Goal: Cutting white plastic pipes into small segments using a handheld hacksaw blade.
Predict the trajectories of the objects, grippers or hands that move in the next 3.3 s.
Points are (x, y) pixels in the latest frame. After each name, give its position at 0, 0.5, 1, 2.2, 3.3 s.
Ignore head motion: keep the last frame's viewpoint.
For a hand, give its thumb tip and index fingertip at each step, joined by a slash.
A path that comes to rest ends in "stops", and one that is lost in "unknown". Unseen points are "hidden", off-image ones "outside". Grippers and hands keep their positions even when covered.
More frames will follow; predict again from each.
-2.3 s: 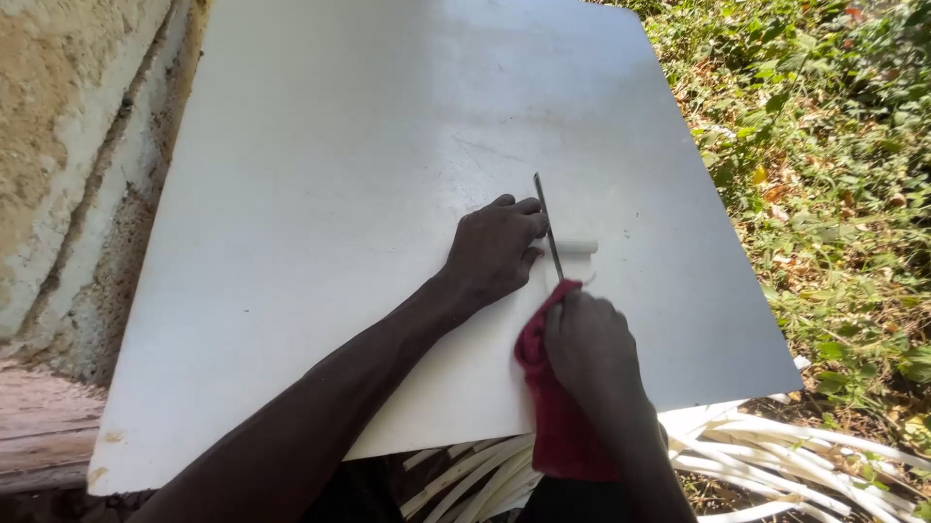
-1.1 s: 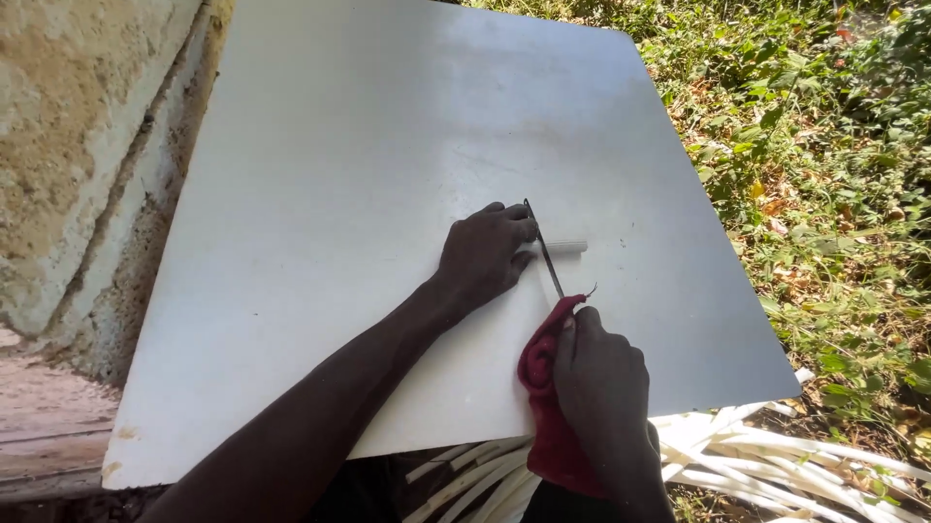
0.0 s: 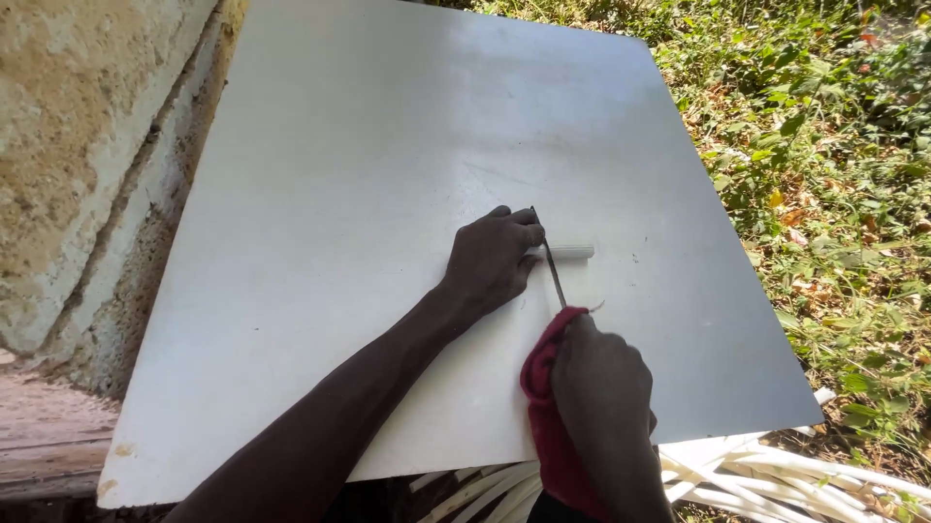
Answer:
hacksaw blade: (550, 261) (533, 215) (549, 266) (553, 259) (526, 226)
red cloth: (553, 414) (549, 374) (542, 388) (551, 399) (502, 387)
short white plastic pipe: (561, 253) (563, 252) (559, 253) (568, 256) (519, 211)
left hand: (534, 260)/(541, 247) (544, 260)/(522, 267) (536, 258)/(527, 252) (545, 258)/(529, 255) (532, 185)/(523, 224)
right hand: (575, 340)/(575, 352) (567, 299)/(560, 305) (573, 353)/(574, 362) (580, 347)/(580, 359) (539, 311)/(531, 332)

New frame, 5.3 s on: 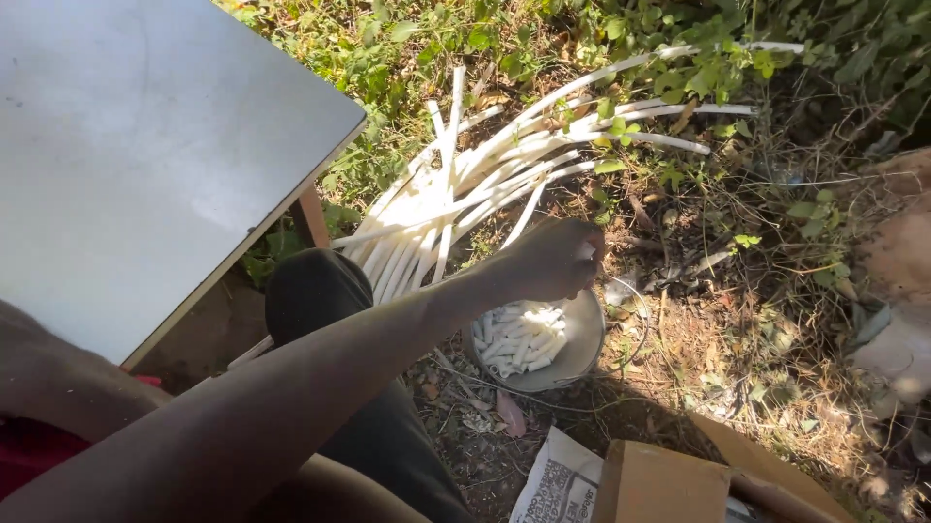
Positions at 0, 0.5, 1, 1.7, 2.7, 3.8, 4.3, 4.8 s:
short white plastic pipe: (586, 253) hidden hidden outside outside outside outside outside
left hand: (590, 272)/(597, 267) (601, 300)/(595, 301) (530, 376)/(571, 345) outside outside outside outside outside

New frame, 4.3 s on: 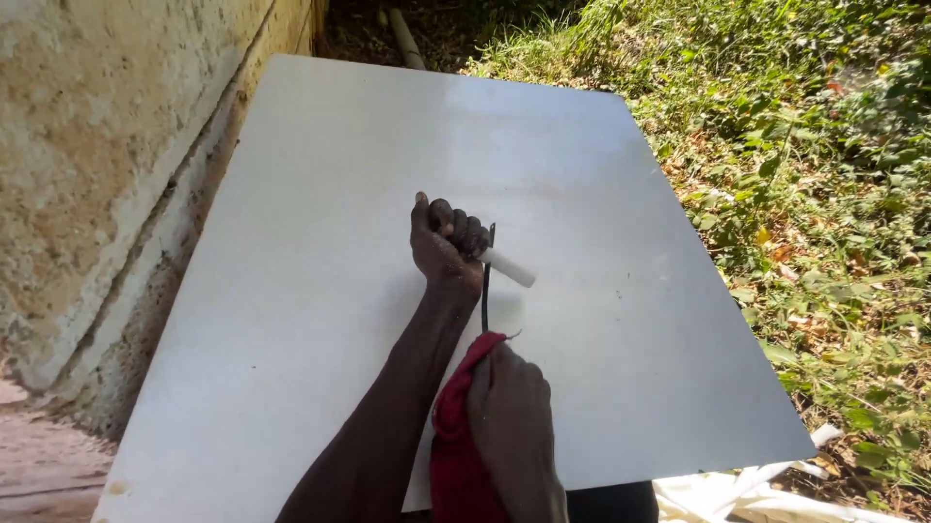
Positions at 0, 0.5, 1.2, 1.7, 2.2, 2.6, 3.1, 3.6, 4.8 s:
hacksaw blade: (486, 283) (523, 229) (504, 266) (505, 263) (516, 235) (510, 278) (541, 248) (598, 219) (631, 212)
red cloth: (458, 436) (494, 405) (480, 430) (478, 434) (493, 402) (475, 444) (520, 429) (552, 392) (543, 381)
short white plastic pipe: (500, 263) (521, 244) (514, 266) (518, 272) (529, 279) (520, 280) (498, 254) (540, 251) (536, 238)
left hand: (431, 188)/(454, 232) (455, 192)/(484, 210) (440, 202)/(460, 239) (444, 201)/(465, 242) (457, 206)/(477, 251) (448, 204)/(471, 249) (423, 202)/(446, 233) (495, 198)/(515, 195) (530, 204)/(564, 229)
right hand: (496, 348)/(490, 370) (531, 309)/(519, 328) (510, 339)/(506, 360) (509, 330)/(509, 350) (526, 320)/(518, 346) (517, 340)/(509, 372) (554, 333)/(546, 368) (579, 309)/(571, 314) (590, 301)/(572, 282)

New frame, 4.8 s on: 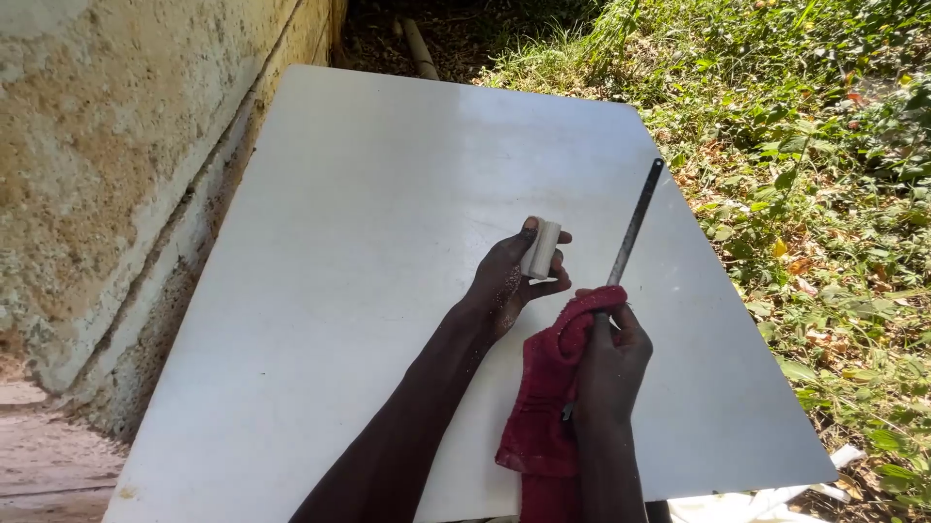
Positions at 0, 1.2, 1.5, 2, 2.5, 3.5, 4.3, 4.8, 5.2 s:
hacksaw blade: (636, 224) (622, 234) (553, 301) (545, 292) (534, 278) (683, 388) (493, 381) (546, 404) (871, 508)
red cloth: (545, 392) (541, 401) (551, 449) (563, 446) (581, 440) outside outside outside outside
short white plastic pipe: (540, 248) (539, 246) (528, 250) (532, 257) (533, 261) (568, 275) outside hidden hidden
left hand: (534, 214)/(569, 239) (551, 245)/(563, 238) (509, 206)/(560, 241) (525, 216)/(572, 261) (512, 219)/(546, 264) (559, 226)/(588, 287) outside outside outside
right hand: (594, 312)/(576, 293) (589, 324)/(565, 312) (550, 423)/(546, 394) unknown

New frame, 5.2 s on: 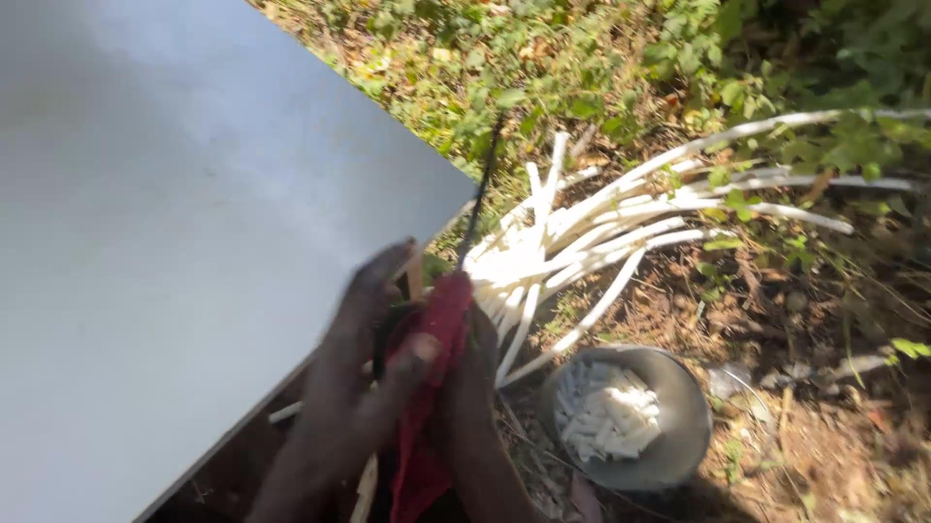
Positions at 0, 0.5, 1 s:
hacksaw blade: (482, 192) (68, 69) outside
red cloth: (429, 392) (166, 401) outside
left hand: (434, 344)/(417, 255) outside/(63, 309) outside
right hand: (399, 330)/(368, 321) (47, 327)/(70, 288) outside

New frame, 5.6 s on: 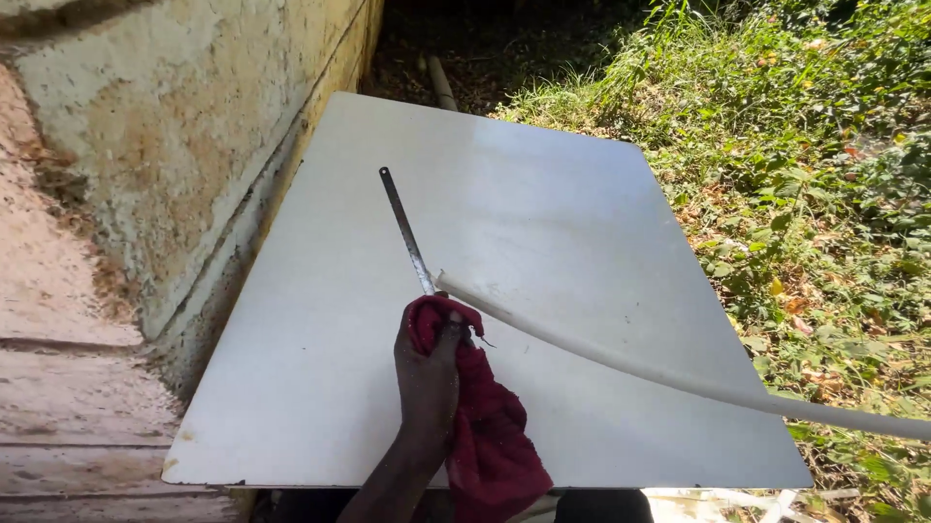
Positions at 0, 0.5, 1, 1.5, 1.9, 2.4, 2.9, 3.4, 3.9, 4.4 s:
hacksaw blade: (407, 232) (439, 268) (484, 270) (494, 264) (493, 267) (474, 300) (499, 285) (501, 283) (512, 300) (513, 301)
red cloth: (483, 414) (460, 427) (499, 418) (506, 394) (506, 397) (538, 415) (525, 437) (521, 428) (511, 440) (503, 452)
long curved white plastic pipe: hidden (645, 356) (617, 335) stops
left hand: (458, 316)/(455, 322) (460, 345)/(465, 351) (503, 355)/(507, 345) (515, 345)/(523, 348) (487, 327)/(517, 343) (505, 342)/(495, 358) (516, 344)/(515, 344) (519, 352)/(520, 354) (458, 365)/(460, 319) (442, 371)/(436, 353)

